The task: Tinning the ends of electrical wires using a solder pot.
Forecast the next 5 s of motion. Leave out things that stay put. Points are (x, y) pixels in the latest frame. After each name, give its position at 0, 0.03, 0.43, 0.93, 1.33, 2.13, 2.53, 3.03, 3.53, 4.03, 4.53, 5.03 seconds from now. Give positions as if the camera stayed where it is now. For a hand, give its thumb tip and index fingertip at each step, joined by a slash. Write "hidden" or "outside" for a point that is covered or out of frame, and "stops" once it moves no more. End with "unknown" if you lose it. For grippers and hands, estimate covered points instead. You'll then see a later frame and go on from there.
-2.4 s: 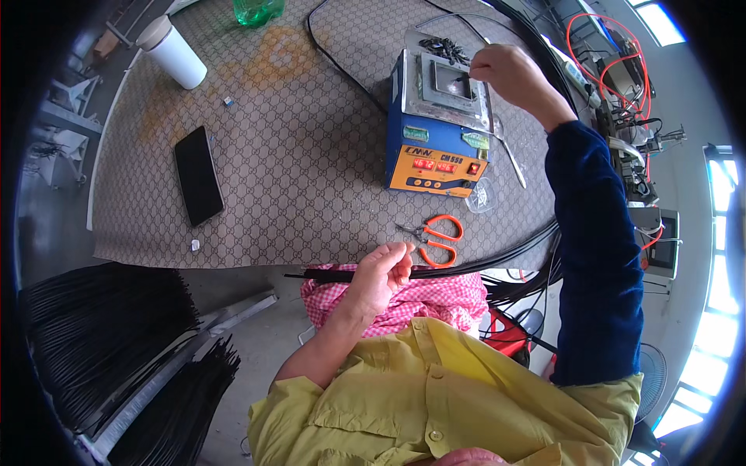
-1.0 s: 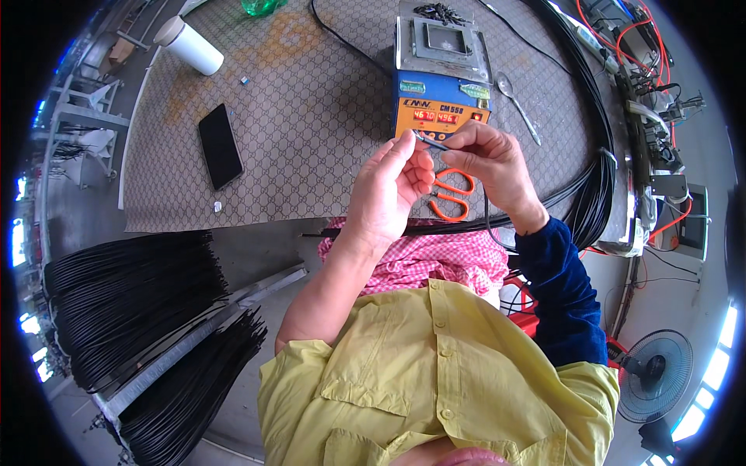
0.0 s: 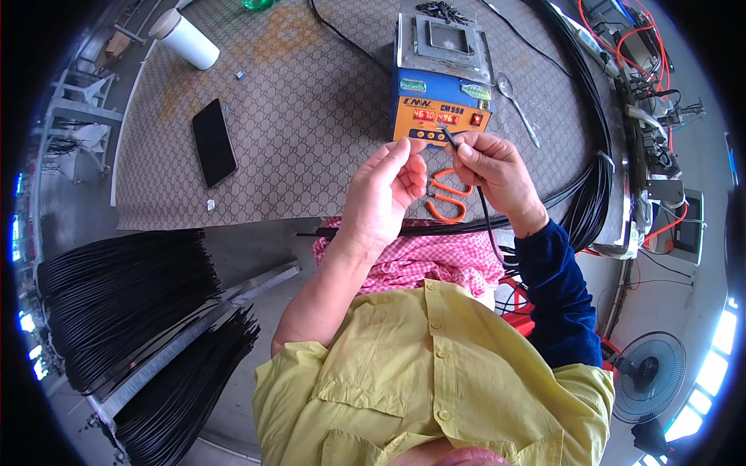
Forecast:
black cable: (451, 140) (451, 140) (458, 137) (455, 133) (475, 54) (466, 50) (474, 47) (471, 36) (458, 40) (467, 34) (514, 137) (533, 194)
left hand: (398, 141)/(421, 146) (398, 142)/(420, 146) (403, 145)/(423, 149) (407, 144)/(424, 147) (414, 171)/(427, 173) (407, 175)/(419, 175) (407, 176)/(420, 177) (408, 177)/(419, 179) (406, 176)/(418, 179) (407, 178)/(419, 180) (439, 195)/(447, 195) (477, 221)/(480, 218)
right hand: (463, 144)/(449, 144) (464, 144)/(450, 144) (471, 141)/(455, 146) (472, 133)/(458, 135) (483, 58)/(484, 57) (476, 53)/(476, 52) (485, 52)/(483, 51) (486, 30)/(486, 31) (466, 32)/(465, 32) (480, 31)/(481, 30) (523, 153)/(527, 146) (538, 207)/(540, 202)

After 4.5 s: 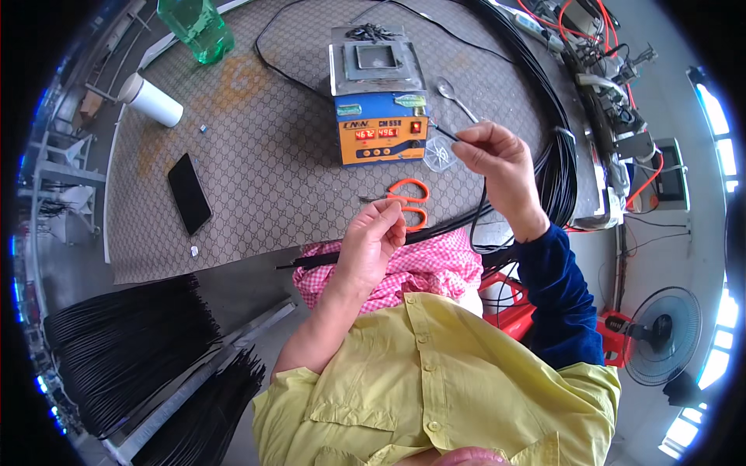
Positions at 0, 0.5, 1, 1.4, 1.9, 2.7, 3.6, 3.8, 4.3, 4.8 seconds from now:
black cable: (448, 134) (480, 183) (509, 195) (510, 260) hidden hidden hidden hidden hidden hidden
black cable: hidden hidden hidden hidden (361, 276) (381, 265) (409, 250) (407, 256) (417, 250) (411, 248)
left hand: (392, 206)/(400, 205) (430, 222)/(434, 219) (409, 242)/(414, 242) (379, 237)/(387, 244) (396, 260)/(404, 272) (360, 273)/(368, 250) (354, 231)/(371, 238) (386, 250)/(394, 236) (377, 234)/(397, 231) (388, 239)/(396, 230)
right hand: (459, 147)/(462, 139) (488, 195)/(490, 190) (517, 203)/(510, 204) (516, 273)/(517, 274) (491, 282)/(493, 280) (403, 270)/(403, 269) (424, 265)/(421, 271) (426, 261)/(421, 271) (436, 256)/(429, 267) (430, 252)/(416, 263)

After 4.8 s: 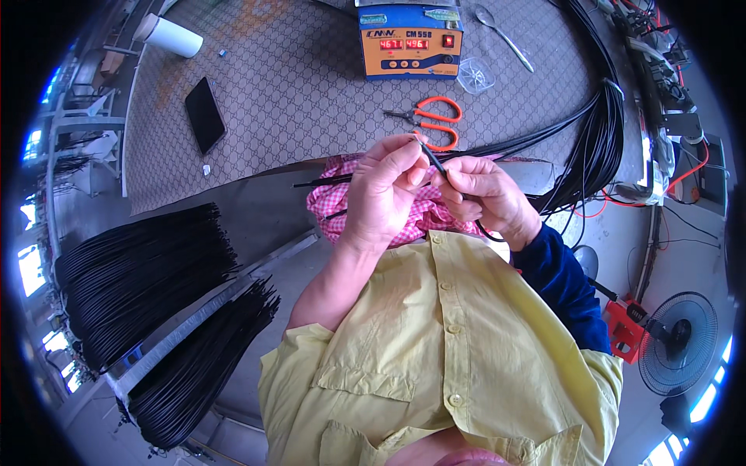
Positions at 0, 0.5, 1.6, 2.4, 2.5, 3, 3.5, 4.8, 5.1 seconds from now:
black cable: (435, 161) (435, 157) (433, 152) (430, 150) (429, 151) (428, 149) (438, 156) (496, 81) (497, 83)
left hand: (407, 146)/(417, 138) (409, 148)/(414, 142) (398, 137)/(417, 139) (393, 131)/(415, 142) (395, 131)/(414, 144) (394, 138)/(411, 144) (396, 128)/(422, 141) (414, 145)/(427, 143) (411, 151)/(422, 148)
right hand: (457, 170)/(439, 182) (454, 171)/(455, 175) (450, 162)/(446, 168) (443, 164)/(449, 163) (441, 166)/(447, 165) (441, 163)/(442, 164) (456, 157)/(450, 171) (512, 80)/(513, 80) (512, 78)/(513, 81)

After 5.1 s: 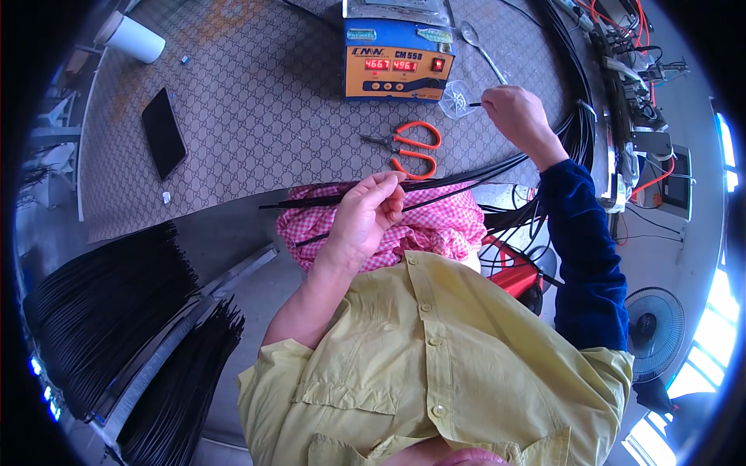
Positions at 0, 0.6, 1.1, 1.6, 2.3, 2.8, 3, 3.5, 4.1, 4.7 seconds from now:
black cable: (476, 105) (478, 101) (482, 74) outside outside outside outside outside outside outside
left hand: (389, 179)/(399, 176) (395, 183)/(402, 180) (387, 179)/(396, 177) (377, 170)/(387, 168) stops
right hand: (492, 101)/(492, 103) (493, 103)/(493, 103) (500, 81)/(498, 75) outside outside outside outside outside outside outside

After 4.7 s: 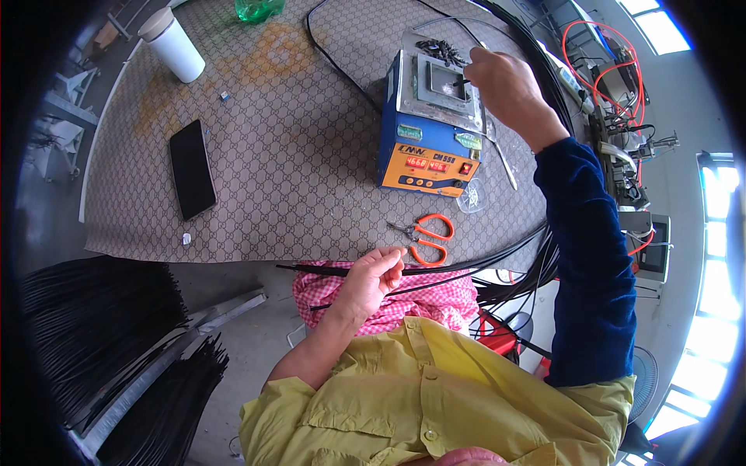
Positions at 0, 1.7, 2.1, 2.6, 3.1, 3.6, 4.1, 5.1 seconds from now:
black cable: (464, 82) (462, 86) (474, 87) (457, 168) (445, 199) (439, 213) (437, 223) (434, 221)
left hand: (395, 252)/(404, 254) (394, 253)/(404, 254) (400, 257)/(410, 260) (408, 200)/(424, 199) (418, 189)/(439, 193) (428, 209)/(434, 201) (415, 204)/(434, 209) (418, 203)/(434, 206)
right hand: (480, 79)/(477, 77) (485, 86)/(477, 84) (486, 94)/(483, 87) (468, 181)/(467, 177) (452, 209)/(452, 202) (441, 220)/(445, 213) (441, 231)/(441, 227) (438, 231)/(439, 228)

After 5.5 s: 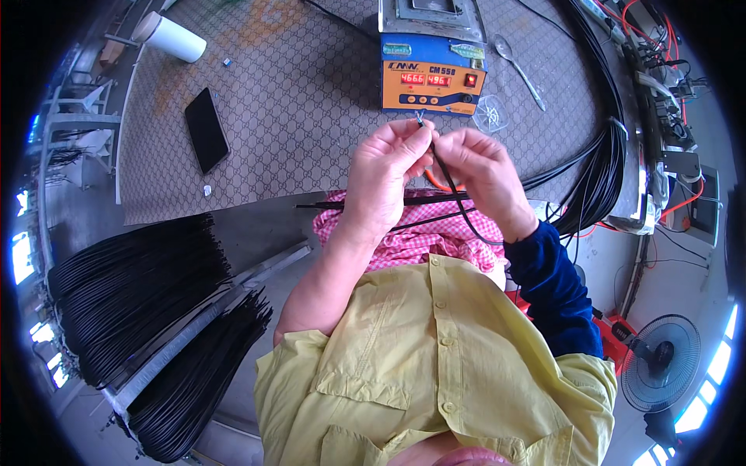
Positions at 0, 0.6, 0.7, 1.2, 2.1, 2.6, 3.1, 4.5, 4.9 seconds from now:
black cable: (441, 163) (436, 173) (436, 173) (433, 173) (417, 197) (409, 201) (407, 202) (423, 193) (540, 261)
orange-handled scissors: (435, 177) (435, 177) (435, 177) (435, 177) (431, 169) (463, 188) (457, 188) (443, 149) (443, 149)
left hand: (422, 130)/(429, 126) (425, 138)/(427, 134) (424, 139)/(426, 135) (416, 140)/(421, 134) (405, 162)/(420, 150) (400, 169)/(407, 150) (401, 170)/(406, 150) (412, 165)/(415, 150) (429, 228)/(426, 218)
right hand: (446, 140)/(442, 142) (432, 119)/(434, 109) (432, 121)/(434, 113) (447, 119)/(445, 117) (450, 164)/(442, 146) (451, 194)/(439, 184) (441, 195)/(433, 188) (443, 223)/(440, 207) (544, 270)/(547, 275)

